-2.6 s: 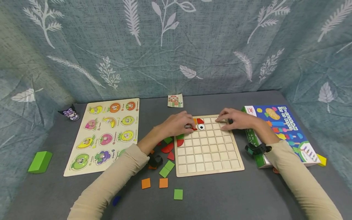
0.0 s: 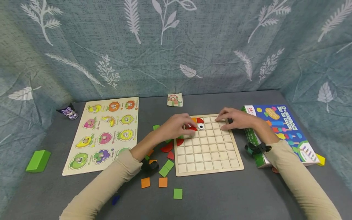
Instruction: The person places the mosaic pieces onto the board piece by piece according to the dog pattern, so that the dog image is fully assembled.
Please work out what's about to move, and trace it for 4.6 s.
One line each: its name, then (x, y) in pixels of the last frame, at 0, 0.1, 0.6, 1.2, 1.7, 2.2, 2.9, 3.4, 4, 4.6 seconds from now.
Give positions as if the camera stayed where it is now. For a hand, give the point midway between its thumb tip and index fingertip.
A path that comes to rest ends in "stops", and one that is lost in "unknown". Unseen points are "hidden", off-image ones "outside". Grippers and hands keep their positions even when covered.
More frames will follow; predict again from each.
red quarter-circle tile: (193, 129) (197, 129) (201, 129) (201, 129) (204, 133) stops
red quarter-circle tile: (165, 149) (165, 149) (165, 149) (165, 149) (165, 149) (165, 149) (165, 149) (165, 149) (165, 149) (174, 144)
left hand: (188, 130) (192, 130) (195, 130) (195, 129) (196, 132) (197, 134) (158, 137) (159, 148) (161, 151) (170, 146)

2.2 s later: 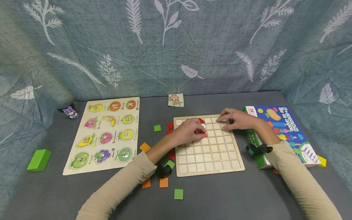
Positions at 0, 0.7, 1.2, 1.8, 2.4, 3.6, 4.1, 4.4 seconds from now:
red quarter-circle tile: (166, 149) (166, 149) (166, 149) (166, 150) (175, 144) (207, 138) stops
left hand: (198, 135) (159, 137) (160, 148) (162, 151) (171, 146) (201, 139) (200, 137) (199, 140)

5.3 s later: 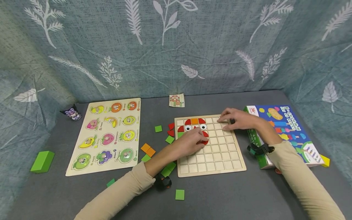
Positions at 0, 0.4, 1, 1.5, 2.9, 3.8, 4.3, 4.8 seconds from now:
red quarter-circle tile: (171, 133) (171, 133) (171, 133) (171, 133) (171, 133) (169, 133) (173, 131) (189, 130)
left hand: (199, 142) (199, 142) (189, 141) (145, 145) (143, 148) (163, 135) (169, 132) (185, 132)

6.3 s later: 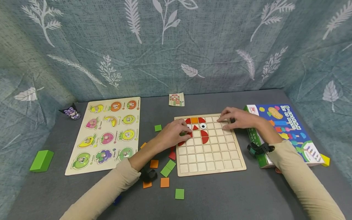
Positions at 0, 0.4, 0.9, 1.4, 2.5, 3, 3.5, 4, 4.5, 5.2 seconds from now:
red quarter-circle tile: (172, 125) (172, 125) (171, 125) (175, 127) (188, 139) (190, 139) stops
left hand: (184, 132) (167, 123) (166, 127) (171, 129) (184, 141) (185, 142) (186, 143) (186, 142) (150, 140) (140, 147)

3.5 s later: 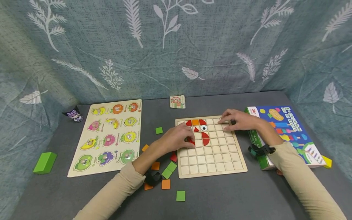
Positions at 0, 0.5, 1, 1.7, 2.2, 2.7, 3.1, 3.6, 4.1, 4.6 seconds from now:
orange square tile: (145, 148) (145, 148) (145, 148) (145, 148) (146, 149) (151, 143) (196, 142) (199, 143) stops
left hand: (187, 145) (187, 144) (151, 142) (142, 149) (142, 149) (148, 144) (189, 144) (193, 143) (193, 144) (173, 152)

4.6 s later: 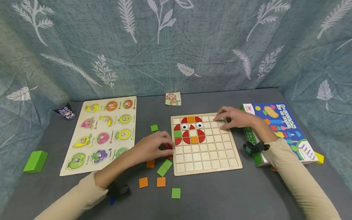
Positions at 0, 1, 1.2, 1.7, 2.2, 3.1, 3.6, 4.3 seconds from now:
green square tile: (142, 158) (142, 158) (142, 159) (141, 162) (145, 158) (196, 148) stops
left hand: (168, 150) (135, 164) (135, 166) (134, 168) (142, 161) (189, 150) (189, 150) (170, 190)

